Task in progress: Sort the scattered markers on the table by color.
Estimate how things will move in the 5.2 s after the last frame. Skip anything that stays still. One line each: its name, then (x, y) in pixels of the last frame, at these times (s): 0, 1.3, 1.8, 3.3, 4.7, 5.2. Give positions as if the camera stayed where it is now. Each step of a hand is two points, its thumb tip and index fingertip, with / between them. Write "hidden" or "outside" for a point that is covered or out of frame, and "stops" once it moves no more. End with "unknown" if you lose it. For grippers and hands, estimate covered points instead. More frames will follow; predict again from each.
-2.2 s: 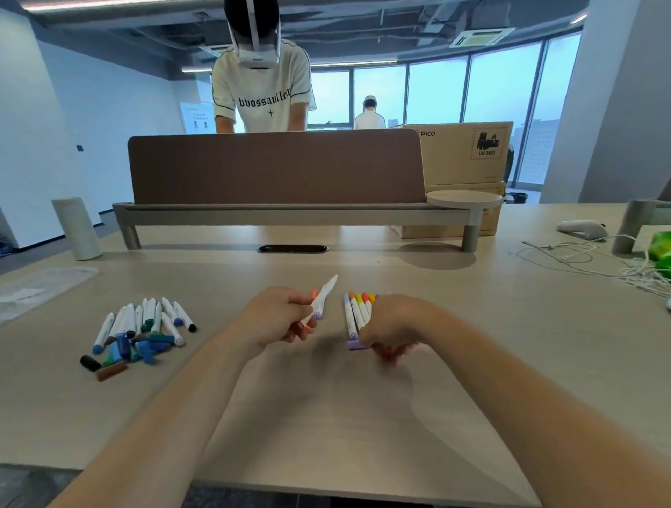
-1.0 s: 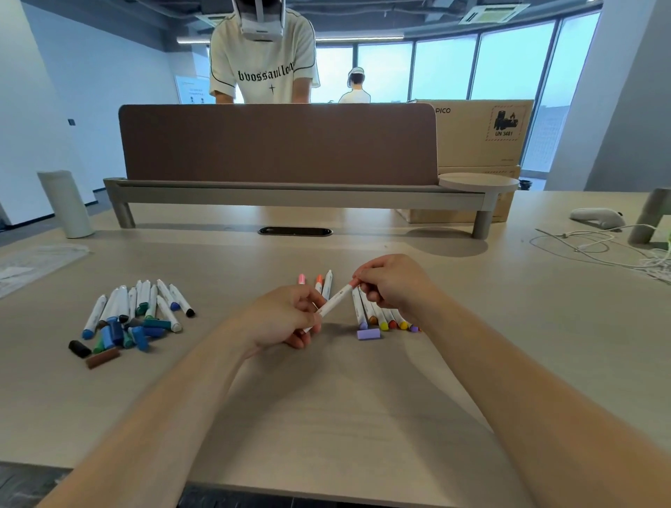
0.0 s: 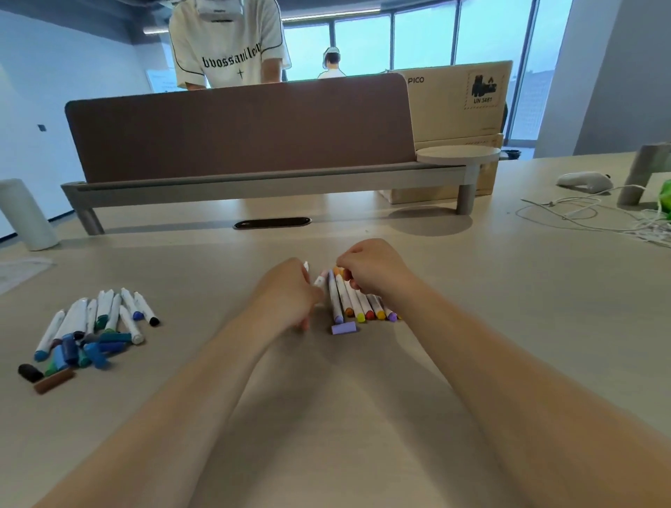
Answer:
white marker with dusty pink end: (318, 285) (323, 300) stops
white marker with lavender end: (306, 269) (300, 257) (275, 279) (284, 302) (316, 300) (316, 300)
lavender marker cap: (344, 328) (344, 328) hidden (308, 267) hidden (312, 280)
left hand: (320, 281)/(312, 293) (293, 271)/(287, 289) (257, 300)/(273, 301) (262, 326)/(272, 327) (287, 269)/(278, 292) (93, 285)/(98, 298)
right hand: (345, 264)/(347, 276) (333, 291)/(337, 297) (338, 327)/(341, 298) (311, 253)/(309, 259) (312, 265)/(308, 280) (153, 296)/(150, 306)

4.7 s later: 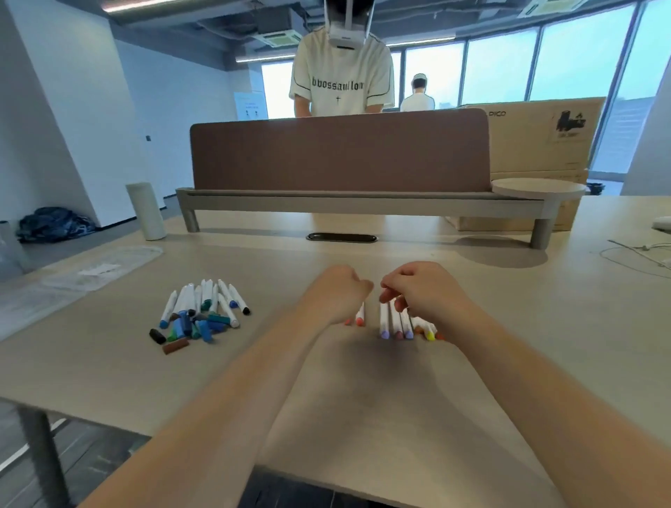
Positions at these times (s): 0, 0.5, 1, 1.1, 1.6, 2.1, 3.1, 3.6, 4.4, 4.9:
white marker with black end: (239, 300) (239, 300) (239, 300) (239, 300) (210, 281) (161, 321) (172, 314) (240, 290) (272, 313) (272, 313)
black marker cap: (157, 336) (157, 336) (157, 336) (157, 336) (159, 340) (122, 286) (140, 289) (213, 270) hidden hidden
left hand: (365, 281)/(356, 300) (214, 274)/(214, 285) (152, 296)/(153, 305) (153, 313)/(151, 317) (153, 340)/(156, 333) (119, 283)/(124, 277) (137, 278)/(133, 279) (166, 268)/(168, 266) (172, 277)/(182, 280) (167, 298)/(172, 296)
right hand: (389, 280)/(383, 293) (251, 289)/(247, 297) (242, 298)/(243, 301) (245, 300)/(243, 302) (196, 288)/(201, 294) (137, 322)/(142, 324) (144, 308)/(153, 317) (229, 291)/(240, 295) (234, 289)/(230, 290) (223, 291)/(227, 294)

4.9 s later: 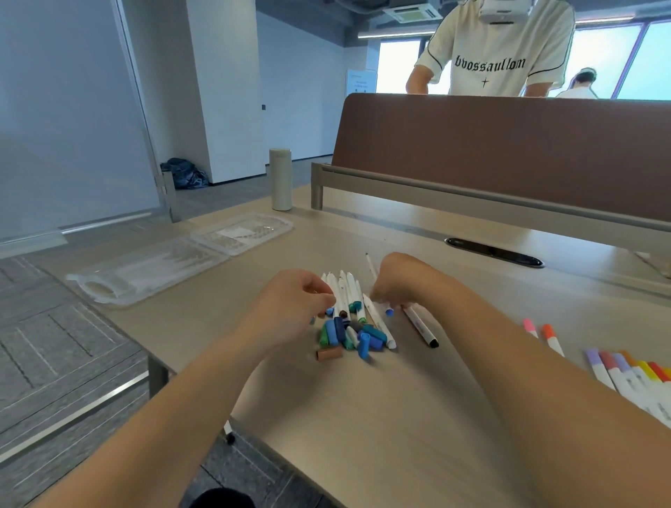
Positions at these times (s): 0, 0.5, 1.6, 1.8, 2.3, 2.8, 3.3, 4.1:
white marker with royal blue end: (379, 284) (396, 295) (388, 298) (388, 296) (391, 296) (380, 291) (373, 304) (391, 298)
royal blue marker cap: (374, 344) (374, 344) (374, 344) (374, 344) (375, 344) (354, 281) (336, 267) (355, 268)
sky blue marker cap: (364, 346) (364, 346) (345, 353) (335, 357) stops
left hand: (331, 293)/(336, 293) (385, 340)/(370, 327) (342, 347)/(338, 339) (349, 346)/(345, 335) (372, 342)/(368, 332) (348, 289)/(346, 285) (326, 274)/(333, 267) (340, 259)/(355, 261)
right hand: (378, 295)/(384, 301) (394, 305)/(397, 315) (384, 307)/(385, 314) (383, 307)/(386, 314) (389, 307)/(390, 314) (371, 300)/(375, 305) (365, 308)/(361, 303) (372, 292)/(365, 299)

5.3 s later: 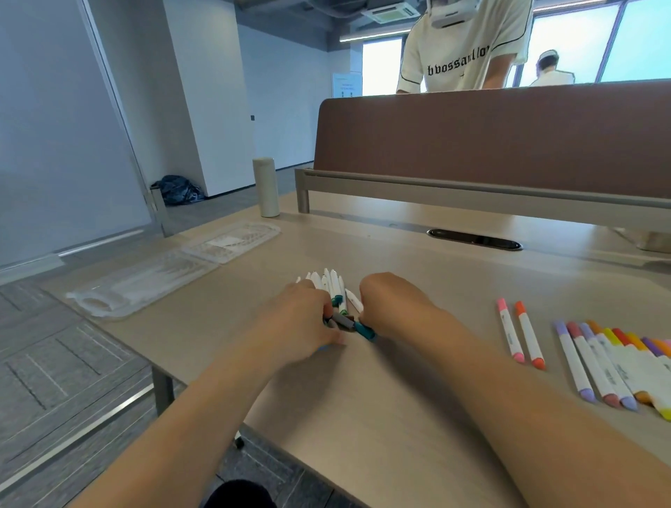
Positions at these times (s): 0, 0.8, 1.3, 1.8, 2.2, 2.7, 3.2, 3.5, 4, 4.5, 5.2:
white marker with pale gray end: (355, 303) (361, 285) (351, 311) (351, 314) (351, 303) (374, 298) (384, 314) (375, 324) stops
pale gray marker cap: hidden (323, 282) (313, 271) (319, 281) (320, 272) (347, 270) (364, 291) hidden hidden hidden hidden
white marker with teal end: (335, 286) (335, 286) (335, 286) (335, 286) (335, 286) (335, 286) (335, 286) (335, 286) (335, 286) (349, 290) (370, 275)
left hand: (348, 336)/(328, 318) (320, 295)/(324, 280) (298, 282)/(310, 274) (308, 278)/(323, 274) (304, 273)/(319, 266) (310, 275)/(324, 253) (302, 277)/(324, 272) (294, 275)/(315, 270) (285, 276)/(304, 272) (300, 279)/(317, 276) (362, 332)/(366, 331)
right hand: (375, 315)/(373, 312) (355, 281)/(356, 289) (345, 306)/(342, 310) (335, 307)/(339, 311) (335, 294)/(339, 304) (356, 289)/(367, 300) (381, 301)/(382, 301) (353, 287)/(354, 295) (331, 288)/(336, 286) (345, 288)/(350, 291) (373, 295)/(377, 301)

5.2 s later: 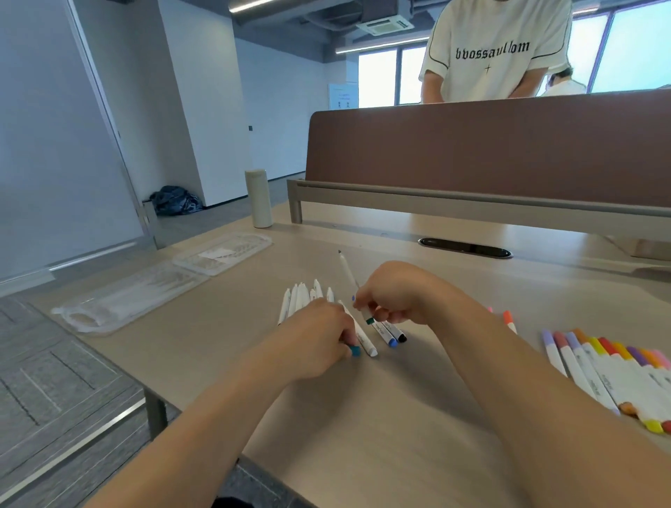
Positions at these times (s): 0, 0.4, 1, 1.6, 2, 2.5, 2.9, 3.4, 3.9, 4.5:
white marker with teal end: (355, 287) (352, 317) (346, 334) (344, 307) (373, 318) (380, 339) stops
teal marker cap: (353, 349) (313, 293) (312, 299) (312, 275) (352, 290) hidden hidden hidden hidden hidden
white marker with green end: (329, 311) (329, 311) (329, 311) (329, 311) (329, 311) (329, 311) (331, 320) (327, 296) (325, 312) (320, 326)
green marker cap: (289, 341) (289, 341) (289, 341) (289, 341) (289, 341) (289, 341) (289, 341) (289, 334) (280, 325) (278, 304)
left hand: (348, 345)/(353, 344) (303, 293)/(314, 291) (297, 293)/(314, 291) (296, 272)/(308, 262) (309, 286)/(320, 277) (276, 294)/(290, 292) (279, 313)/(284, 313) (298, 338)/(294, 324) (282, 331)/(286, 319) (271, 307)/(278, 303)
right hand: (358, 307)/(362, 313) (341, 310)/(343, 313) (326, 326)/(333, 333) (321, 296)/(328, 307) (361, 308)/(377, 310) (342, 299)/(340, 303) (338, 302)/(333, 302) (325, 297)/(332, 303) (315, 306)/(321, 312) (308, 324)/(306, 321)

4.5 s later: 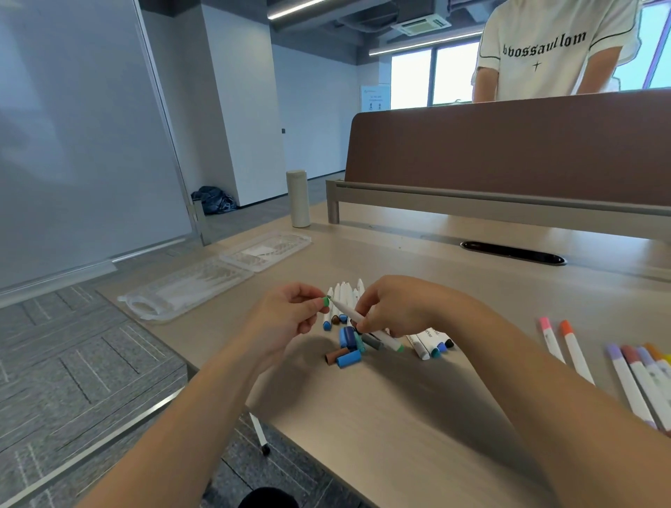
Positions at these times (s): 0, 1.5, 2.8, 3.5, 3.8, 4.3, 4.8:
white marker with green end: (367, 326) (387, 313) (408, 341) stops
green marker cap: (326, 302) (367, 284) (383, 307) hidden hidden hidden hidden
white marker with mint end: (363, 300) (363, 300) (367, 307) (380, 299) (384, 309) (381, 302) (365, 330)
mint green marker cap: (360, 342) (360, 342) (360, 342) (360, 339) (361, 337) (338, 310) (316, 284)
left hand: (319, 304)/(325, 300) (336, 286)/(340, 273) (314, 302)/(328, 306) (373, 340)/(357, 326) (374, 346)/(352, 330) (360, 306)/(356, 305) (303, 272)/(322, 281)
right hand: (357, 322)/(352, 320) (380, 307)/(388, 308) (370, 290)/(370, 293) (378, 300)/(386, 304) (385, 317)/(388, 322) (382, 304)/(389, 315) (357, 326)/(359, 326)

